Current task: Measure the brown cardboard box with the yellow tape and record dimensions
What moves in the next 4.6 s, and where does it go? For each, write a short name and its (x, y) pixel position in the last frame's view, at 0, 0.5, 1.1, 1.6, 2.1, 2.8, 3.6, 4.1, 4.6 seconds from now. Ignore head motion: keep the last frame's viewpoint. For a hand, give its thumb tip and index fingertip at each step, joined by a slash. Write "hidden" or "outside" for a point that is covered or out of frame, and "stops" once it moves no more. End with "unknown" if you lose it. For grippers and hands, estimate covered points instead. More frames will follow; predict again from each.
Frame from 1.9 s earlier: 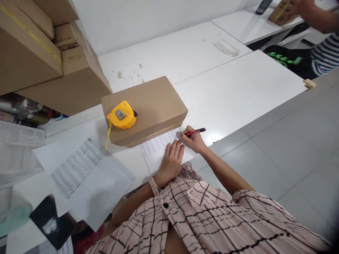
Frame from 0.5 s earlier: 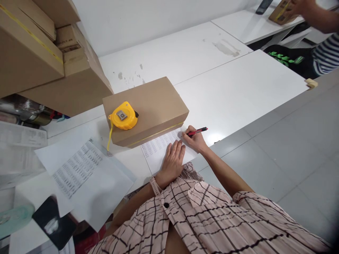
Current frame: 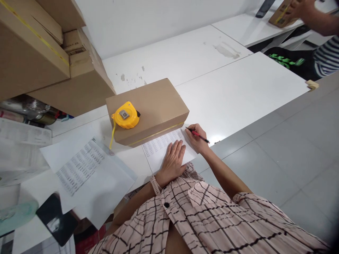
yellow tape measure: (126, 116) (128, 115) (137, 128) (85, 124) (101, 122) (168, 159) (165, 143) (122, 157) (100, 136)
red and black pen: (198, 135) (182, 147) stops
left hand: (188, 163)/(186, 146) (135, 127)/(114, 110) (126, 132)/(127, 116) (69, 122)/(76, 122) (84, 120)/(93, 118) (170, 176)/(168, 154) (163, 149)/(168, 138) (121, 164)/(112, 149) (100, 145)/(86, 125)
right hand: (188, 130)/(189, 131) (197, 127)/(191, 120) (157, 120)/(150, 118) (175, 85)/(180, 85) (170, 92)/(174, 96) (134, 77)/(144, 83) (135, 80)/(145, 87) (184, 103)/(176, 97) (160, 76)/(161, 80)

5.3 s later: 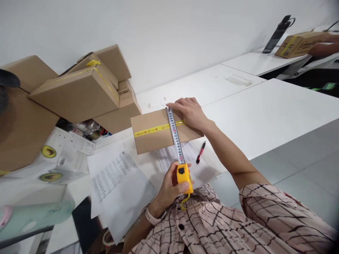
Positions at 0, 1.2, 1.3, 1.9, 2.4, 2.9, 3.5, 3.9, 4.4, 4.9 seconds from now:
yellow tape measure: (183, 178) (186, 179) (186, 179) (132, 164) (147, 162) (166, 184) (166, 171) (149, 128) (153, 125) (153, 125)
red and black pen: (201, 152) (201, 152) (201, 152) (201, 152) (201, 152) (201, 152) (201, 152) (202, 153) (211, 157) (182, 165)
left hand: (190, 184)/(186, 167) (195, 187)/(187, 169) (195, 187)/(188, 169) (134, 169)/(129, 156) (155, 167)/(145, 155) (169, 193)/(166, 170) (171, 184)/(160, 156) (159, 138)/(145, 120) (162, 156)/(157, 150) (184, 191)/(179, 175)
right hand: (180, 110)/(168, 106) (177, 113)/(167, 110) (177, 114)/(167, 110) (189, 117)/(189, 102) (192, 132)/(202, 114) (219, 131)/(213, 116) (190, 162)/(184, 153) (201, 145)/(204, 142) (210, 150)/(204, 146) (173, 160)/(172, 163)

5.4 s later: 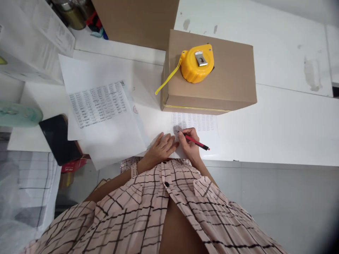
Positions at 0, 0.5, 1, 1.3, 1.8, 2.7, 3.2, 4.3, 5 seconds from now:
red and black pen: (194, 140) (192, 141) (193, 141) (192, 141) (194, 141) (194, 141) (194, 141) (195, 141) (202, 143)
left hand: (172, 149)/(177, 143) (172, 149)/(176, 143) (176, 158)/(177, 143) (177, 158)/(176, 143) (176, 160)/(176, 143) stops
right hand: (179, 133)/(181, 135) (179, 134)/(183, 140) (178, 134)/(182, 140) (178, 134)/(183, 141) (179, 134)/(184, 140) (180, 133)/(185, 140) (180, 134)/(185, 140) (181, 133)/(186, 140) (188, 132)/(189, 137)

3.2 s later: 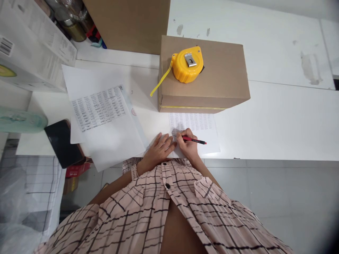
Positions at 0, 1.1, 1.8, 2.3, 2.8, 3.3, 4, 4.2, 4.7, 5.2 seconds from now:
yellow tape measure: (188, 65) (188, 65) (188, 65) (188, 65) (188, 63) (220, 94) (139, 60) (141, 61) (179, 142) (210, 133)
red and black pen: (191, 139) (192, 139) (199, 141) (211, 132) stops
left hand: (176, 159)/(175, 143) (176, 160)/(175, 143) (176, 161)/(175, 143) (176, 161)/(174, 144) (193, 80)/(192, 45) (236, 87)/(218, 76) (141, 42)/(141, 54) (141, 44)/(143, 58) (193, 158)/(195, 130) (242, 137)/(222, 128)
right hand: (177, 134)/(183, 139) (179, 133)/(184, 139) (185, 131)/(187, 136) (218, 133)/(213, 123) (222, 132)/(218, 124) (273, 97)/(246, 92) (236, 62)/(233, 65) (237, 62)/(234, 73) outside/(279, 27) (206, 33)/(214, 46)

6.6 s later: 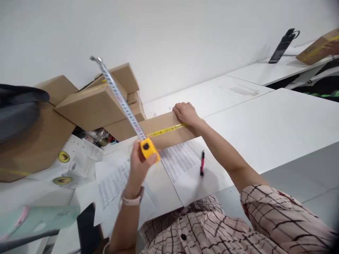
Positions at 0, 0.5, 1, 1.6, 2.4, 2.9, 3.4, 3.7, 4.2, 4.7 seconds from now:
yellow tape measure: (149, 150) (189, 171) (190, 169) (189, 170) (183, 211) (178, 192) (165, 144) (166, 142) stops
brown cardboard box with yellow tape: (168, 131) (166, 129) (165, 129) (164, 130) (174, 141) (174, 141) (174, 141) (175, 136) stops
red and black pen: (202, 163) (202, 163) (202, 163) (202, 163) (202, 163) (202, 163) (204, 159) (204, 154) (206, 159) (198, 180)
left hand: (159, 153)/(150, 142) (196, 174)/(189, 164) (199, 177)/(190, 164) (198, 176)/(190, 163) (193, 228)/(186, 197) (187, 203)/(174, 178) (179, 157)/(168, 139) (180, 153)/(169, 137) (175, 182)/(176, 175) (190, 204)/(189, 187)
right hand: (175, 107)/(175, 113) (168, 103)/(173, 113) (166, 107)/(172, 111) (167, 106)/(173, 111) (215, 135)/(201, 131) (195, 171)/(192, 171) (202, 159)/(202, 157) (204, 160)/(202, 156) (204, 165)/(211, 168) (195, 183)/(193, 183)

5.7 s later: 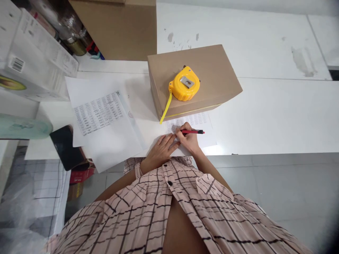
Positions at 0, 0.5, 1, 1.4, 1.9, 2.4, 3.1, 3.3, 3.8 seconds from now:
red and black pen: (191, 131) (189, 131) (189, 131) (191, 131) (191, 131) (191, 130) (191, 130) (191, 130) (205, 135)
right hand: (176, 130)/(182, 133) (177, 130)/(181, 133) (177, 130)/(182, 133) (178, 129)/(183, 133) (178, 130)/(183, 132) (178, 130)/(183, 132) (179, 129)/(183, 132) (179, 129)/(184, 132) (195, 125)/(196, 127)

